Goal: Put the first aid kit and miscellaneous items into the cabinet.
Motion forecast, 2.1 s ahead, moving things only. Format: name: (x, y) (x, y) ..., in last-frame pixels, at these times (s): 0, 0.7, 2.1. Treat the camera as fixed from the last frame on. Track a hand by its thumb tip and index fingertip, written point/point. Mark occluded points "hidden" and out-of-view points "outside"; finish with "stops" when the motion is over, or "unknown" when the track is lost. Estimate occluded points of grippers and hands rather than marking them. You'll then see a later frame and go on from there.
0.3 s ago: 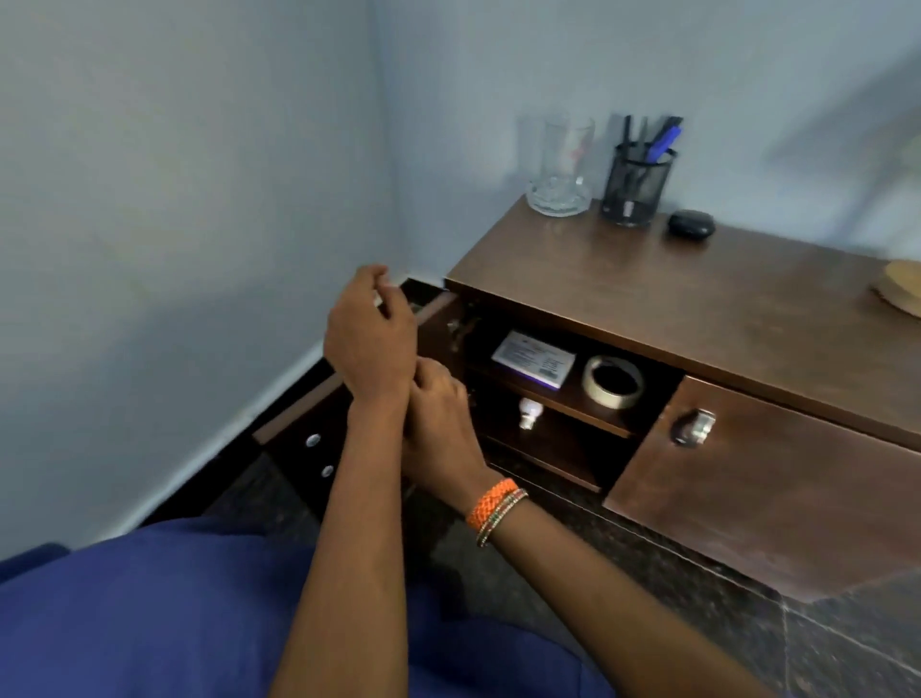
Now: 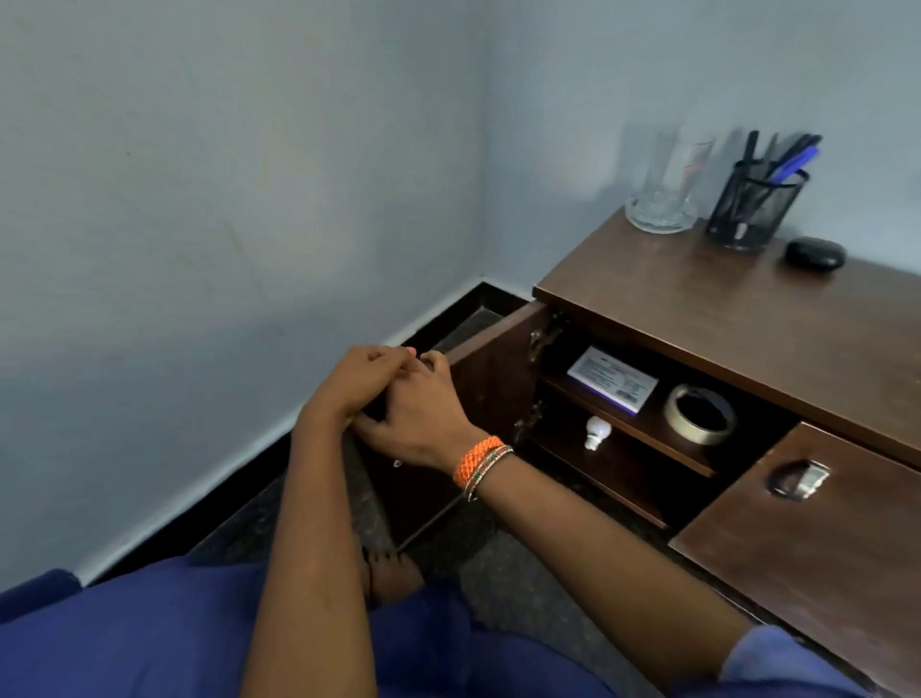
brown wooden cabinet door: (463, 407) (527, 487) (623, 416)
left hand: (412, 351)/(424, 367) (476, 469)/(494, 494) (731, 448)/(719, 432)
right hand: (350, 412)/(360, 387) (487, 510)/(484, 492) (818, 497)/(808, 494)

